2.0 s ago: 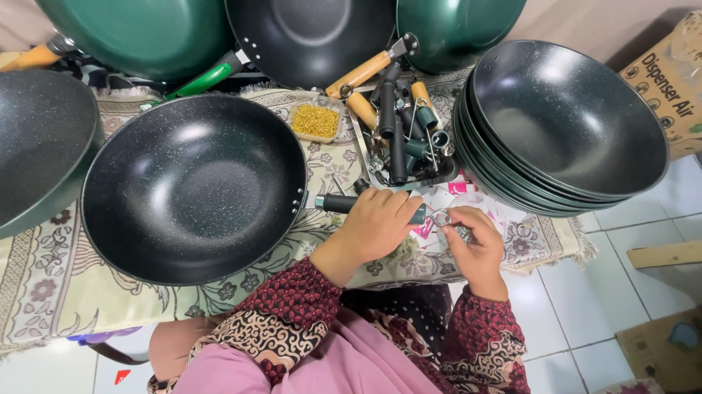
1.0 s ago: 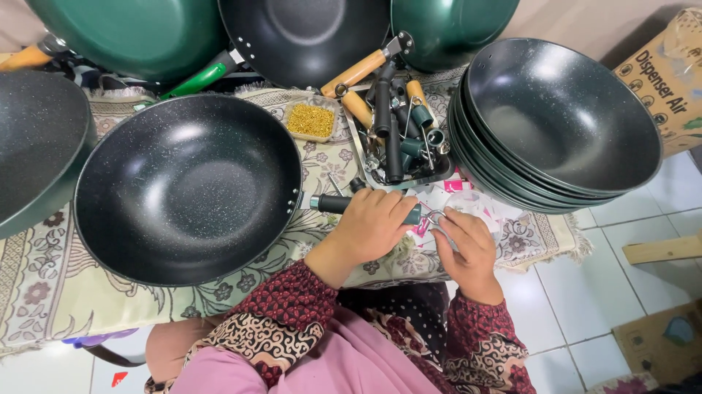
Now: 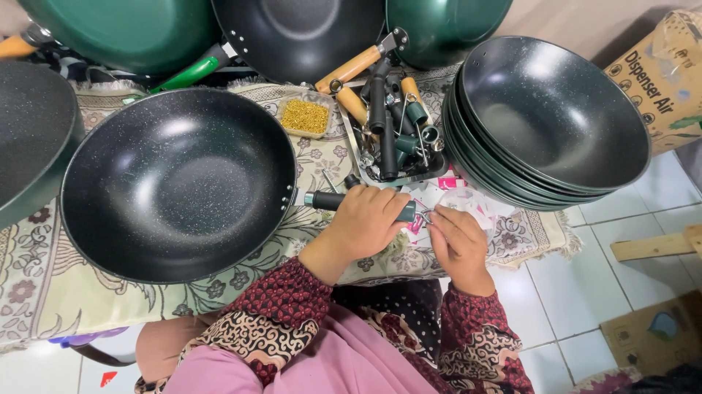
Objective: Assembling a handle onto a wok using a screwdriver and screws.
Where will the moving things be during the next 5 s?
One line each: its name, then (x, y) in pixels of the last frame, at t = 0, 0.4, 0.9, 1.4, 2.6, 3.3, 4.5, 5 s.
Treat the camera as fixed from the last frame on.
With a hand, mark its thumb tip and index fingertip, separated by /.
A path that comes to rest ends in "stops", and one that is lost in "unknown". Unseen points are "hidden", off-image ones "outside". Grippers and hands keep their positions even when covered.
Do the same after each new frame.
right hand: (429, 222)/(429, 213) (428, 209)/(428, 202) (427, 220)/(427, 209) (424, 217)/(431, 198) (431, 225)/(427, 218) (432, 213)/(430, 205) (423, 231)/(431, 214) (428, 221)/(428, 212)

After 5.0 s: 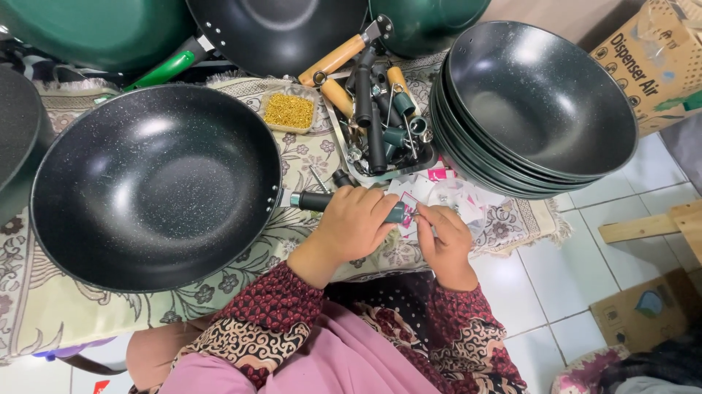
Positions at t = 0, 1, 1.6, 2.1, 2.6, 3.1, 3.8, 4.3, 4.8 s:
right hand: (417, 215)/(417, 206) (414, 226)/(415, 213) (419, 218)/(426, 197) (419, 223)/(421, 212) (414, 223)/(420, 207) (419, 219)/(421, 202) (417, 226)/(422, 212) (418, 228)/(420, 220) (422, 234)/(435, 212)

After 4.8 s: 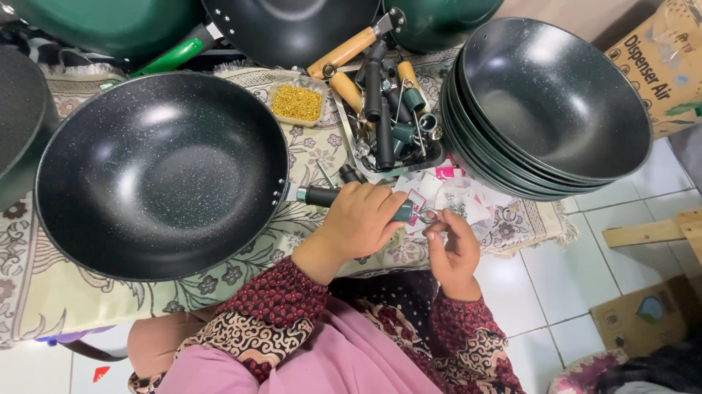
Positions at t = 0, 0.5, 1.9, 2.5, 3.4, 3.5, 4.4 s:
right hand: (431, 232)/(444, 210) (423, 223)/(429, 215) (424, 222)/(424, 212) (433, 214)/(425, 204) (433, 212)/(424, 202) (434, 211)/(424, 201) (420, 231)/(425, 223)

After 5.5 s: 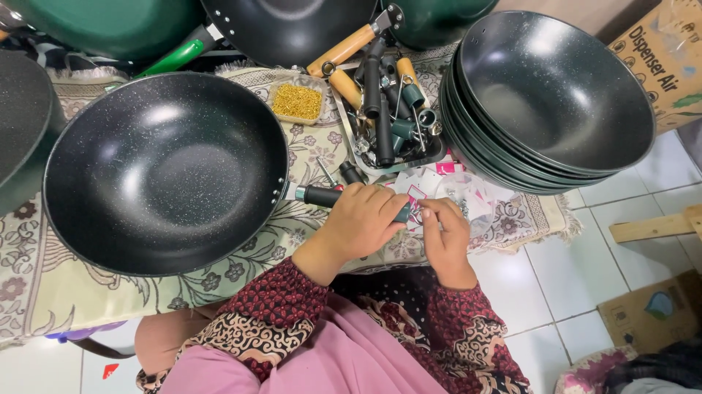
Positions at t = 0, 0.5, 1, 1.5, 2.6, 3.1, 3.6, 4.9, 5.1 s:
right hand: (427, 206)/(417, 203) (421, 215)/(419, 204) (420, 222)/(419, 212) (423, 213)/(421, 204) (420, 224)/(419, 218) (418, 224)/(420, 210) (421, 213)/(420, 201) (418, 209)/(419, 204) (410, 217)/(422, 200)

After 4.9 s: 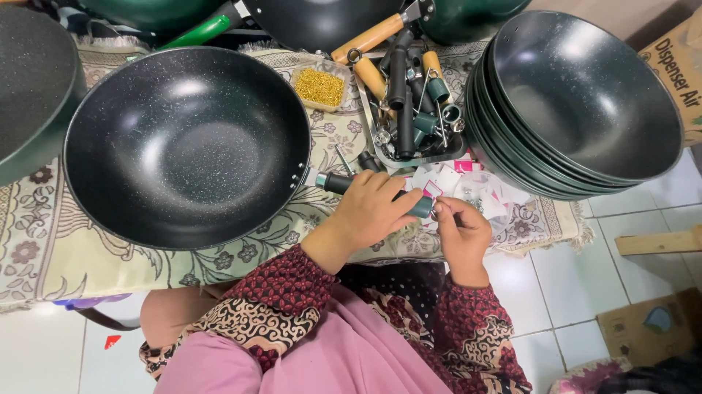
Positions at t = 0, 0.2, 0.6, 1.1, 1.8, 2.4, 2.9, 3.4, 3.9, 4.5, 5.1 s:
left hand: (415, 216)/(421, 189) (415, 218)/(416, 190) (412, 219)/(410, 190) (412, 221)/(410, 192) (414, 221)/(411, 193) (413, 221)/(411, 194) (413, 221)/(411, 192) (412, 221)/(412, 193) (411, 224)/(417, 193) (411, 220)/(409, 193) (406, 222)/(408, 194)
right hand: (437, 205)/(439, 199) (430, 211)/(443, 195) (432, 217)/(437, 206) (436, 207)/(436, 199) (429, 224)/(435, 215) (438, 218)/(440, 209) (437, 221)/(436, 217) (437, 220)/(438, 211) (440, 208)/(442, 198) (433, 225)/(437, 216) (432, 222)/(441, 210)

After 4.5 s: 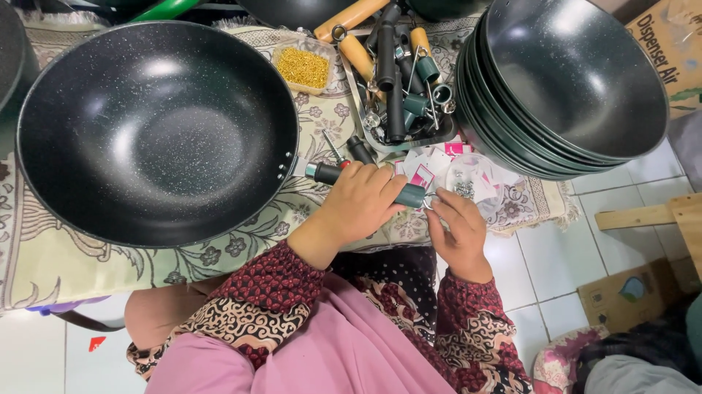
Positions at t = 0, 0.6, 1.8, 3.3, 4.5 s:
left hand: (406, 206)/(403, 178) (400, 208)/(402, 180) (409, 217)/(425, 185) (413, 216)/(413, 185) (413, 215)/(412, 185)

